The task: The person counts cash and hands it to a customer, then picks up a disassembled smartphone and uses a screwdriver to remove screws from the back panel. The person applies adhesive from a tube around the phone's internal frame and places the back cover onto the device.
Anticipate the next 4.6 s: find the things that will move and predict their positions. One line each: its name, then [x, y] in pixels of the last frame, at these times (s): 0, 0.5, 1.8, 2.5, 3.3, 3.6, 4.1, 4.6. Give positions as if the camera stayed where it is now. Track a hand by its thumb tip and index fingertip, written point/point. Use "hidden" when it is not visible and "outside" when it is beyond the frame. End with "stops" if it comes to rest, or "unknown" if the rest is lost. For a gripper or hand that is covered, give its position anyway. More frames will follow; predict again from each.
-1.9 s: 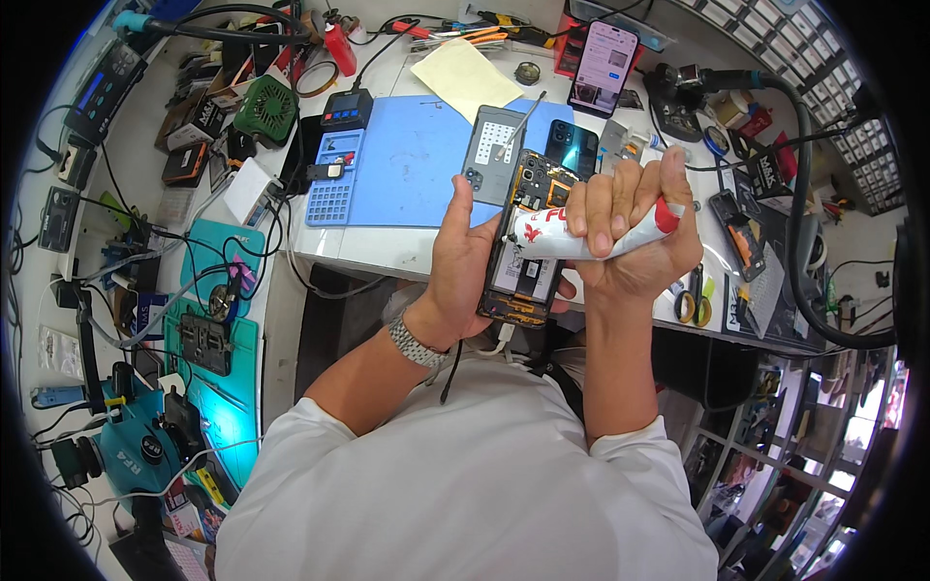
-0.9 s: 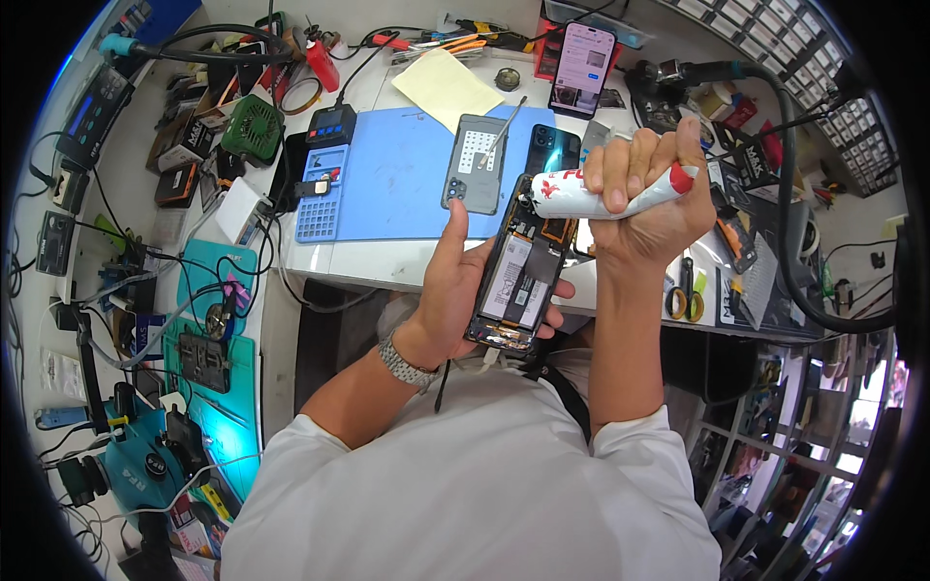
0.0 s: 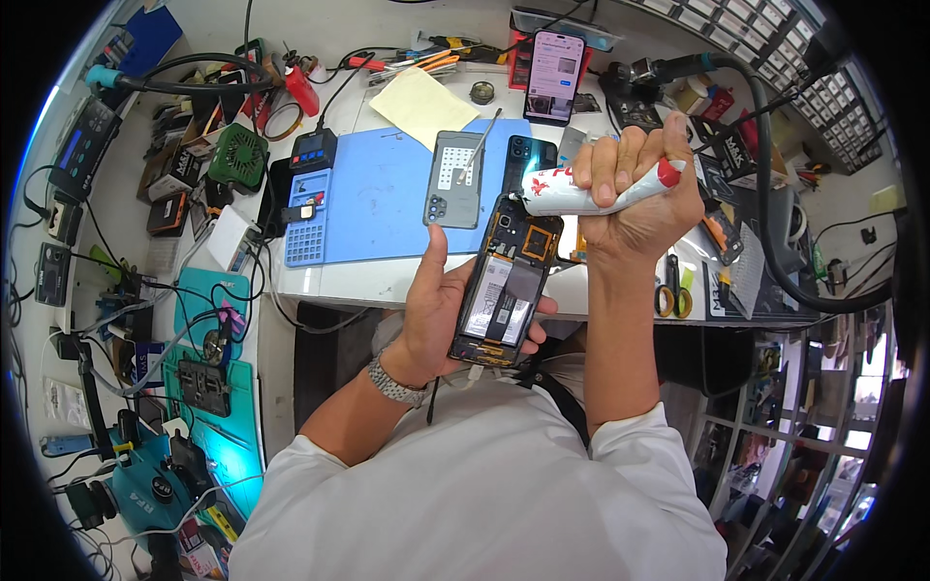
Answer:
disassembled smartphone with exposed internals: [498, 279] [491, 274] [458, 237] [450, 228] [459, 238] [448, 223] [437, 209] [446, 211]
white and red adhesive tube: [596, 190] [610, 194] [586, 235] [580, 232] [590, 216] [580, 239] [568, 261] [545, 272]
right hand: [687, 122]/[652, 186] [702, 130]/[666, 195] [678, 165]/[636, 233] [677, 161]/[632, 226] [692, 150]/[647, 218] [678, 169]/[631, 233] [665, 184]/[621, 254] [635, 180]/[598, 260]

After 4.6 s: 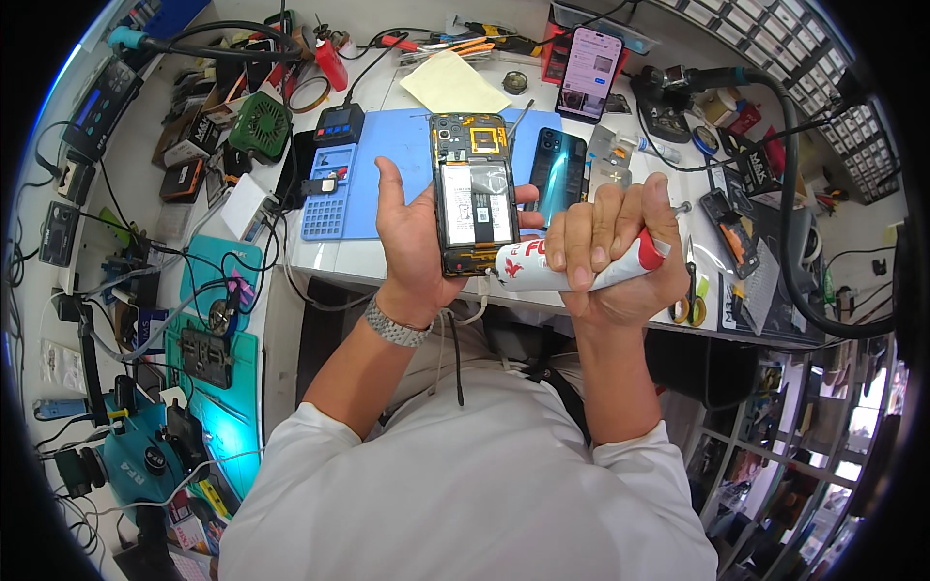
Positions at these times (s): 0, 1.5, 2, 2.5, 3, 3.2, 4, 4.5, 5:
disassembled smartphone with exposed internals: [475, 195] [518, 247] [449, 266] [329, 271] [351, 241] [357, 243] [366, 244] [378, 239] [411, 232]
white and red adhesive tube: [577, 264] [597, 193] [520, 58] [401, 106] [408, 122] stops
dark gray phone back cover: [483, 162] [483, 162] [483, 162] [483, 162] [483, 162] [483, 162] [481, 188] [486, 161] [463, 232]
left hand: [377, 159]/[502, 157] [420, 193]/[544, 209] [362, 231]/[472, 236] [278, 260]/[331, 237] [308, 241]/[336, 219] [318, 242]/[338, 221] [325, 242]/[346, 218] [360, 237]/[362, 203] [417, 254]/[435, 254]
right hand: [670, 182]/[630, 257] [701, 148]/[646, 188] [488, 90]/[497, 48] [393, 165]/[392, 130] [474, 247]/[474, 208] [481, 247]/[472, 220] [491, 251]/[485, 241] [547, 144]/[553, 137] [473, 140]/[480, 135]

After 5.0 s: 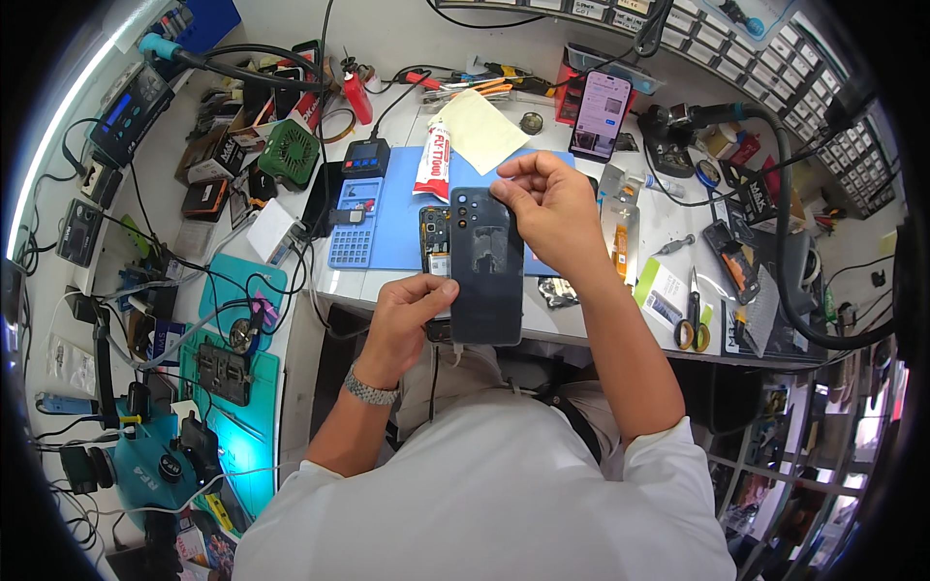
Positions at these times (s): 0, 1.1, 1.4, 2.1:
disassembled smartphone with exposed internals: [437, 264] [414, 256] [412, 253] [416, 274]
dark gray phone back cover: [485, 266] [461, 239] [462, 244] [428, 268]
left hand: [443, 285]/[459, 286] [441, 273]/[449, 271] [448, 279]/[454, 276] [383, 269]/[418, 243]
right hand: [498, 181]/[503, 175] [485, 289]/[509, 234] [464, 300]/[497, 240] [437, 319]/[450, 258]

